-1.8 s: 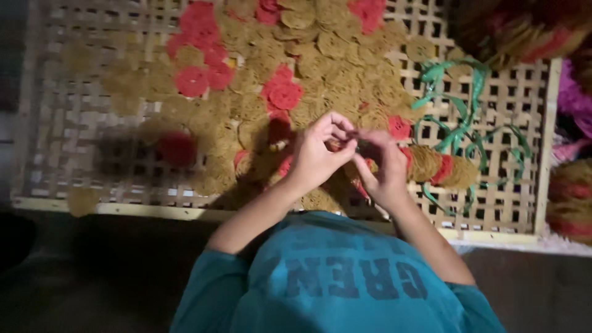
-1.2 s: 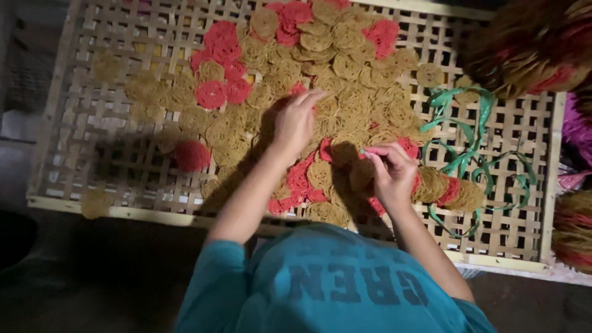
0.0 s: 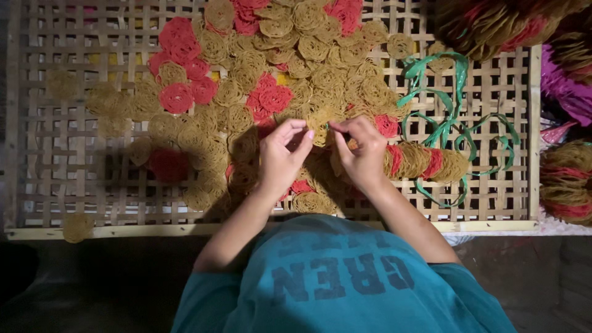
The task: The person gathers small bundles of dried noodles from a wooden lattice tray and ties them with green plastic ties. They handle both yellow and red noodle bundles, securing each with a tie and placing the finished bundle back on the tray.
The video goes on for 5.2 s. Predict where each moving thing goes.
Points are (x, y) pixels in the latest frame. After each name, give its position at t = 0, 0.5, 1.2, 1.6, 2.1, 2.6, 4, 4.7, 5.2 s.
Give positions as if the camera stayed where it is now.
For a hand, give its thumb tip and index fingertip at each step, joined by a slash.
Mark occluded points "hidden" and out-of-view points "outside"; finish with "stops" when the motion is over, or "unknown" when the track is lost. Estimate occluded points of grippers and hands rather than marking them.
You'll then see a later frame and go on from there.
green plastic tie: (328, 127) (330, 130) (347, 131) (346, 131) (339, 130) (332, 130) (321, 134) (323, 141) (328, 139)
yellow noodle disc: (319, 124) (323, 130) (341, 126) (338, 131) (339, 124) (323, 128) hidden hidden hidden
left hand: (313, 133)/(309, 125) (321, 142)/(316, 133) (329, 133)/(336, 124) (335, 132)/(334, 123) (328, 140)/(328, 120) (310, 135)/(312, 125) (302, 131)/(300, 126) (316, 142)/(317, 137) (323, 143)/(325, 136)
right hand: (335, 132)/(335, 123) (336, 132)/(336, 126) (344, 136)/(347, 129) (351, 134)/(351, 135) (347, 141)/(346, 128) (343, 135)/(337, 127) (330, 137)/(330, 137) (329, 145)/(330, 146) (330, 139)/(334, 136)

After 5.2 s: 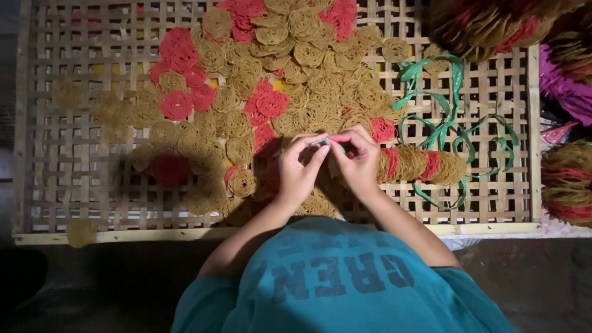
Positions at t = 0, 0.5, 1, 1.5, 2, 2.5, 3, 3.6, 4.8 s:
green plastic tie: (327, 142) (326, 140) (329, 136) (313, 125) (329, 134) (318, 145) (310, 137) (357, 146) (333, 129)
strung bundle of yellow and red noodles: (405, 164) (405, 166) (409, 172) (405, 160) (398, 159) (408, 153) (402, 153) (422, 162) (404, 159)
yellow noodle disc: hidden hidden hidden (310, 120) (319, 132) (329, 154) hidden hidden hidden
left hand: (322, 146)/(323, 139) (320, 140)/(324, 140) (276, 69)/(273, 62) (298, 119)/(296, 114) (311, 133)/(314, 127) (307, 140)/(308, 136) (309, 133)/(294, 123) (322, 134)/(320, 114) (312, 128)/(313, 111)
right hand: (329, 142)/(332, 139) (330, 145)/(331, 135) (340, 138)/(340, 134) (322, 128)/(322, 123) (324, 132)/(328, 119) (350, 144)/(331, 131) (309, 141)/(310, 126) (369, 128)/(370, 125) (338, 133)/(350, 126)

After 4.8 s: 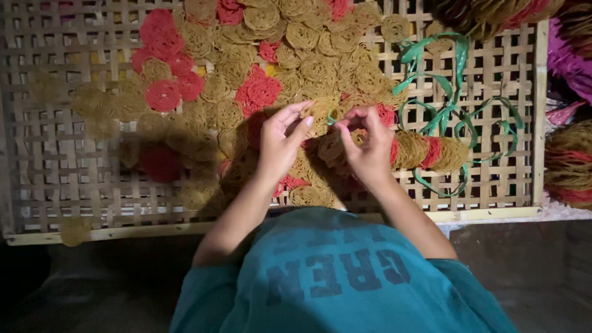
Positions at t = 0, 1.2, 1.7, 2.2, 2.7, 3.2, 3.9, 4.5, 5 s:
green plastic tie: (333, 120) (317, 136) (314, 131) (340, 122) (319, 119) (325, 131) (334, 150) (330, 131) (313, 114)
strung bundle of yellow and red noodles: (407, 150) (406, 145) (400, 152) (407, 154) (403, 151) (403, 151) (407, 155) (412, 166) (407, 157)
yellow noodle disc: (320, 116) (330, 152) hidden hidden hidden hidden hidden hidden hidden
yellow noodle disc: hidden hidden hidden hidden (312, 114) (313, 122) (342, 150) hidden hidden
left hand: (311, 119)/(312, 102) (304, 125)/(302, 122) (308, 129)/(297, 109) (311, 80)/(319, 62) (297, 115)/(299, 105) (307, 127)/(310, 112) (328, 139)/(319, 121) (299, 56)/(313, 37) (300, 112)/(297, 98)
right hand: (338, 124)/(351, 117) (345, 144)/(334, 134) (319, 136)/(322, 129) (348, 123)/(348, 122) (325, 121)/(327, 118) (323, 125)/(325, 120) (329, 158)/(334, 135) (337, 133)/(333, 128) (323, 122)/(322, 113)

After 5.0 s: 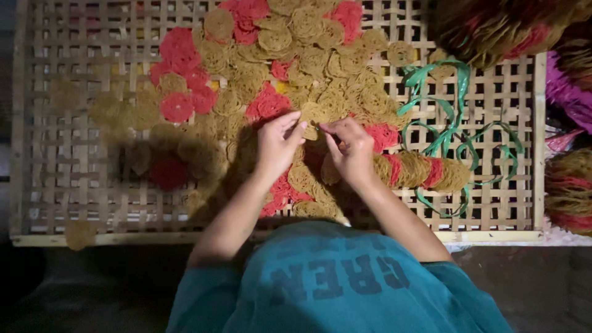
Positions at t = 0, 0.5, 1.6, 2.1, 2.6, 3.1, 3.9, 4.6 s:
green plastic tie: (317, 126) hidden (343, 139) (332, 128) (321, 126) (321, 131) (321, 139) (311, 151)
strung bundle of yellow and red noodles: (407, 170) (406, 164) (416, 175) (410, 171) (406, 163) (407, 164) (401, 154) (395, 165)
yellow noodle disc: hidden hidden hidden (319, 98) (314, 125) (313, 134) (332, 151) hidden
left hand: (305, 124)/(302, 111) (311, 130)/(312, 118) (323, 70)/(339, 52) (307, 99)/(306, 87) (303, 134)/(300, 120) (303, 139)/(309, 124) (309, 134)/(310, 131) (310, 154)/(313, 152)
right hand: (327, 134)/(326, 126) (334, 145)/(323, 128) (348, 143)/(349, 141) (339, 132)/(341, 129) (326, 129)/(328, 125) (324, 135)/(326, 131) (345, 156)/(338, 137) (317, 156)/(316, 149)

